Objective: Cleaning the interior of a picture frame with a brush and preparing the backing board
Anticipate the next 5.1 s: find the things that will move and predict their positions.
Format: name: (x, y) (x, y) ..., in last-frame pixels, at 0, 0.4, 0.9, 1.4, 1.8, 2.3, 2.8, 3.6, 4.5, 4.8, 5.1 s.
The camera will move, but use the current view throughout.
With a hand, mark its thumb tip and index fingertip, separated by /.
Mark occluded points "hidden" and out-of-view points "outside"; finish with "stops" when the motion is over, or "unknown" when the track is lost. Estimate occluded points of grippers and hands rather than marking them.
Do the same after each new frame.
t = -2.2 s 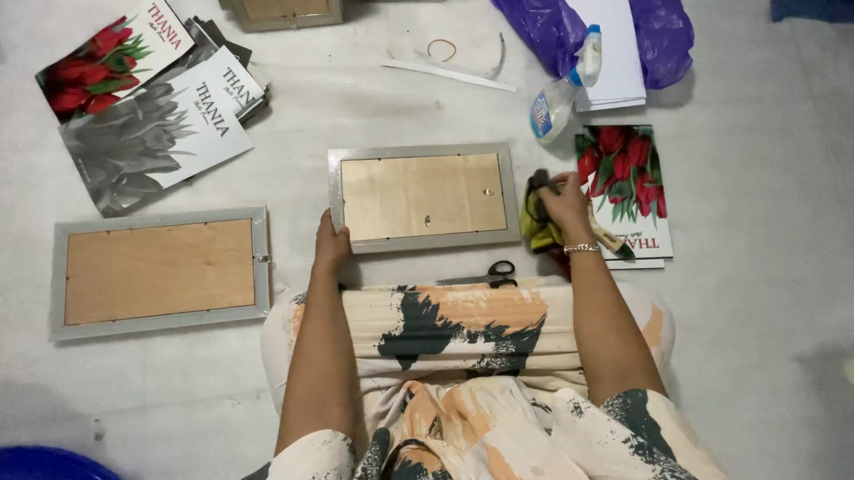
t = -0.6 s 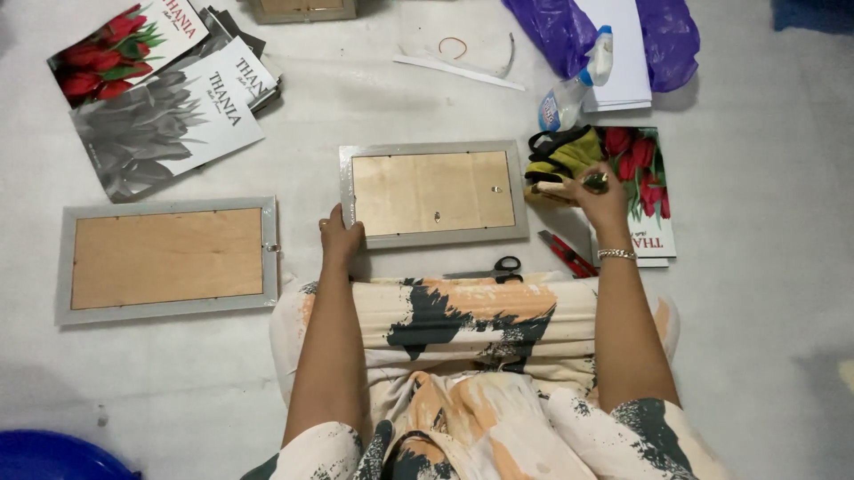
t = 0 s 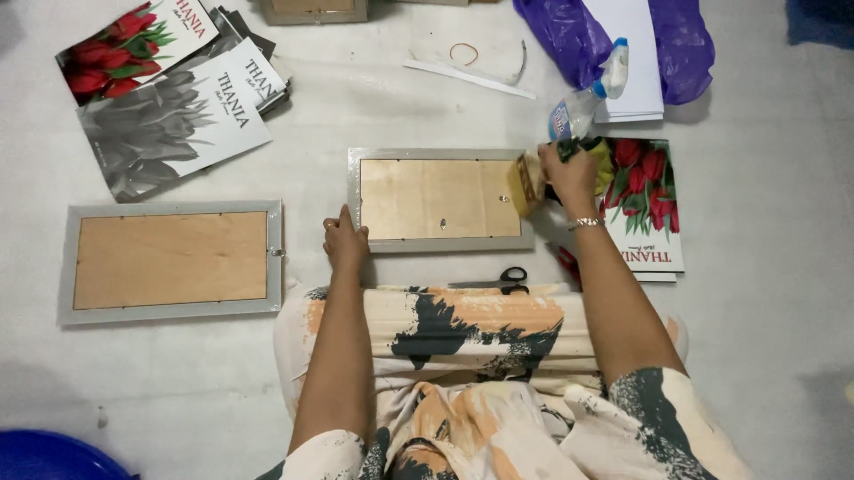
wide paintbrush with wooden handle: (536, 177) (533, 201) (537, 151) (483, 148) (460, 137) (382, 140) (334, 151) (398, 227) (359, 226) (382, 243) (382, 141)
left hand: (364, 229)/(345, 207) (365, 228)/(346, 207) (364, 227)/(336, 206) (367, 223)/(333, 203) (366, 217)/(332, 201) (365, 217)/(332, 201) (351, 212)/(332, 209) (328, 209)/(326, 209) (279, 222)/(289, 216) (301, 219)/(307, 214) (340, 214)/(321, 206)
right hand: (546, 148)/(548, 162) (534, 165)/(545, 172) (534, 129)/(558, 134) (485, 151)/(487, 144) (461, 137)/(466, 129) (390, 139)/(391, 129) (350, 147)/(347, 138) (412, 228)/(409, 216) (362, 220)/(359, 206) (379, 211)/(388, 218) (397, 132)/(398, 131)

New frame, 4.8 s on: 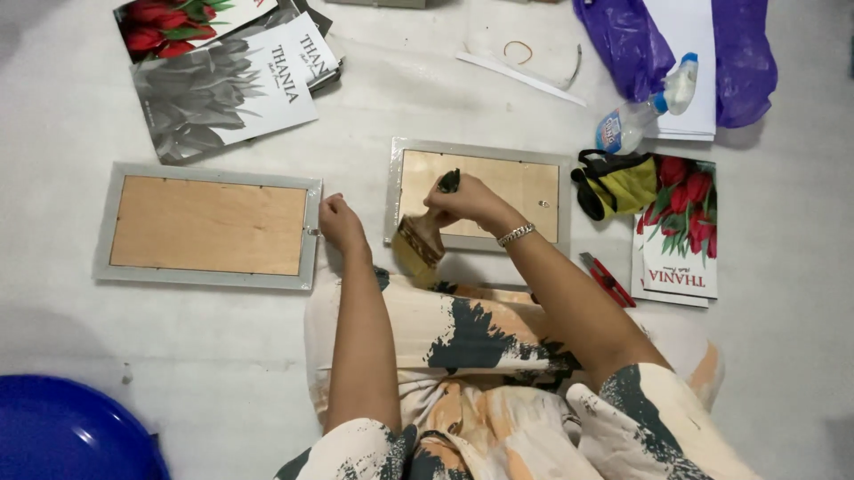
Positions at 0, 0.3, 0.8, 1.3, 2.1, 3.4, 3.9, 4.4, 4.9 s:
wide paintbrush with wooden handle: (426, 232) (437, 130) (428, 138) (409, 158) (529, 163) (394, 198) (581, 216) (592, 214) (585, 203)
left hand: (337, 199)/(342, 195) (376, 199)/(357, 189) (376, 192)/(356, 186) (377, 191)/(356, 186) (378, 192)/(354, 184) (359, 189)/(352, 181) (367, 188)/(356, 181) stops
right hand: (423, 200)/(430, 207) (449, 122)/(450, 121) (436, 112)/(439, 119) (425, 125)/(427, 131) (523, 157)/(532, 155) (396, 182)/(404, 185) (580, 201)/(587, 207) (584, 198)/(589, 208) (598, 184)/(604, 186)

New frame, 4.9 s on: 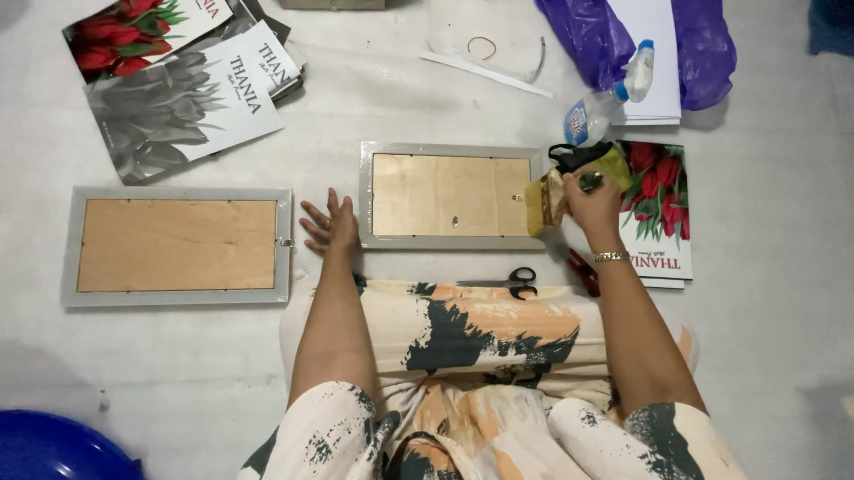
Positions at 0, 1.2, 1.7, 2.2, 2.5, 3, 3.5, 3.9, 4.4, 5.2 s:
wide paintbrush with wooden handle: (555, 197) (519, 157) (459, 130) (397, 141) (388, 139) (374, 188) (393, 199) (513, 218) (383, 159) (555, 197)
right hand: (567, 178)/(572, 179) (533, 133)/(536, 137) (448, 117)/(457, 122) (388, 115)/(398, 123) (391, 115)/(396, 126) (382, 163)/(386, 167) (406, 176)/(407, 186) (529, 189)/(532, 202) (394, 148)/(397, 146) (563, 187)/(569, 181)

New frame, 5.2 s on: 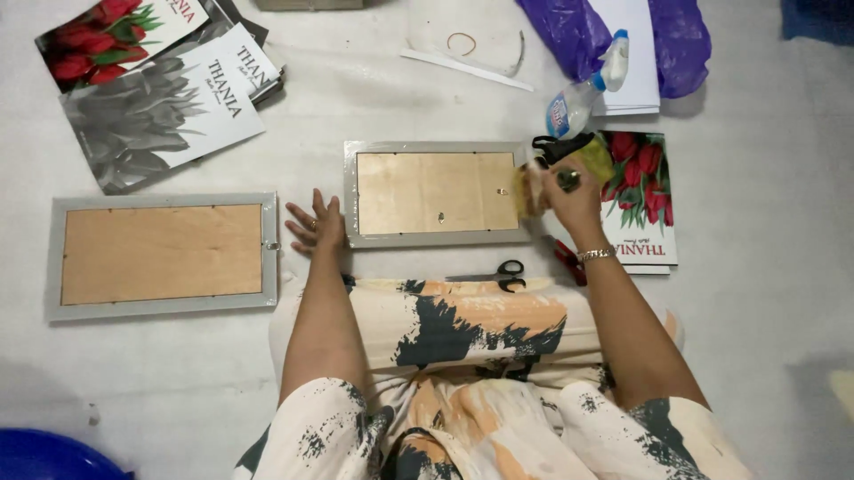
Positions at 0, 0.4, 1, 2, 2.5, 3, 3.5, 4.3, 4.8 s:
wide paintbrush with wooden handle: (538, 188) (564, 164) (562, 187) stops
red utility knife: (568, 260) (568, 260) (568, 260) (504, 214) (504, 221) (500, 220) (525, 193) (520, 194) (491, 159)
left hand: (333, 197)/(312, 192) (334, 199)/(311, 193) (338, 199)/(310, 192) (359, 215)/(320, 194) (409, 232)/(407, 231) (409, 231)/(407, 232) (422, 237)/(408, 228) (408, 218)/(392, 197) (425, 224)/(404, 192)
right hand: (545, 178)/(550, 172) (574, 205)/(561, 199) (576, 233)/(565, 227) (491, 224)/(499, 223) (490, 229)/(500, 231) (491, 227)/(497, 229) (517, 191)/(530, 191) (508, 198)/(527, 187) (484, 169)/(481, 149)

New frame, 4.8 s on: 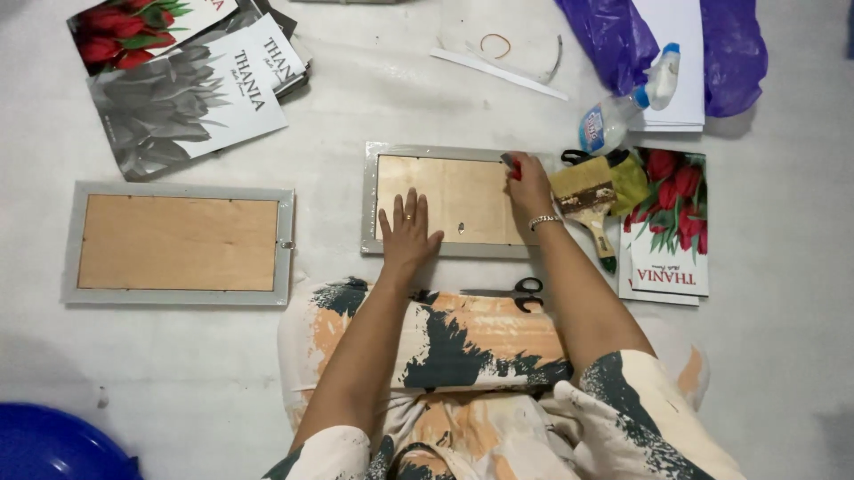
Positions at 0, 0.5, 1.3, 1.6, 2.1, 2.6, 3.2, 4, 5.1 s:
red utility knife: (515, 171) (506, 158) (441, 164) (440, 166) (400, 184) (400, 181) (503, 229) (529, 257) (547, 204)
left hand: (441, 235)/(421, 200) (443, 237)/(421, 199) (441, 238)/(421, 199) (441, 237)/(421, 198) (427, 248)/(416, 235) (420, 246)/(411, 232) (422, 237)/(421, 236) (424, 239)/(424, 240) (431, 253)/(421, 228)
right hand: (507, 180)/(505, 160) (509, 165)/(499, 151) (425, 169)/(418, 151) (427, 166)/(419, 153) (382, 202)/(365, 190) (376, 194)/(364, 194) (482, 234)/(484, 228) (509, 247)/(508, 245) (537, 203)/(555, 198)

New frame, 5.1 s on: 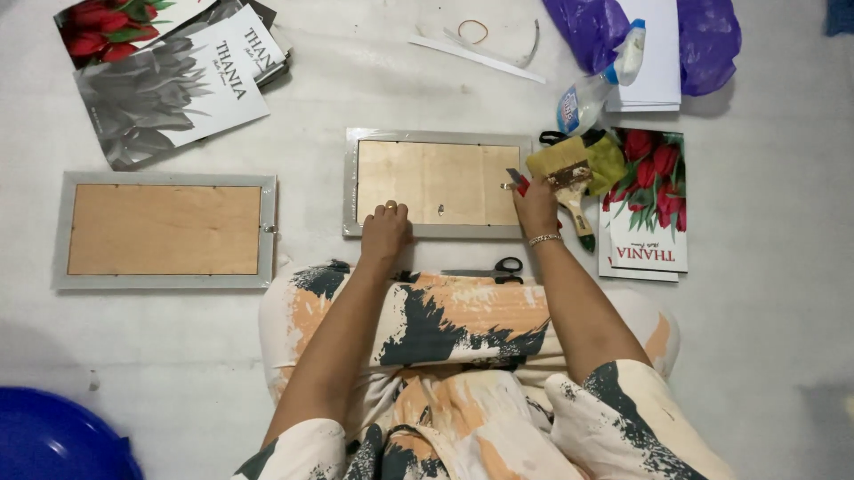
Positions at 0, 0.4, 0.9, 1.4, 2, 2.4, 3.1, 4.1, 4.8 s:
red utility knife: (523, 188) (523, 185) (522, 184) (548, 202) (538, 237) (531, 226) (527, 223) (535, 234) (536, 228)
left hand: (411, 240)/(400, 215) (413, 240)/(400, 215) (414, 241)/(401, 215) (411, 236)/(401, 215) (410, 242)/(399, 216) (410, 241)/(398, 216) (409, 241)/(398, 215) (407, 241)/(388, 196) (413, 241)/(375, 189)
right hand: (513, 187)/(531, 182) (512, 187)/(531, 177) (515, 187)/(531, 180) (533, 188)/(538, 181) (522, 235)/(534, 223) (519, 234)/(534, 224) (520, 234)/(531, 228) (535, 218)/(533, 229) (531, 210)/(530, 226)

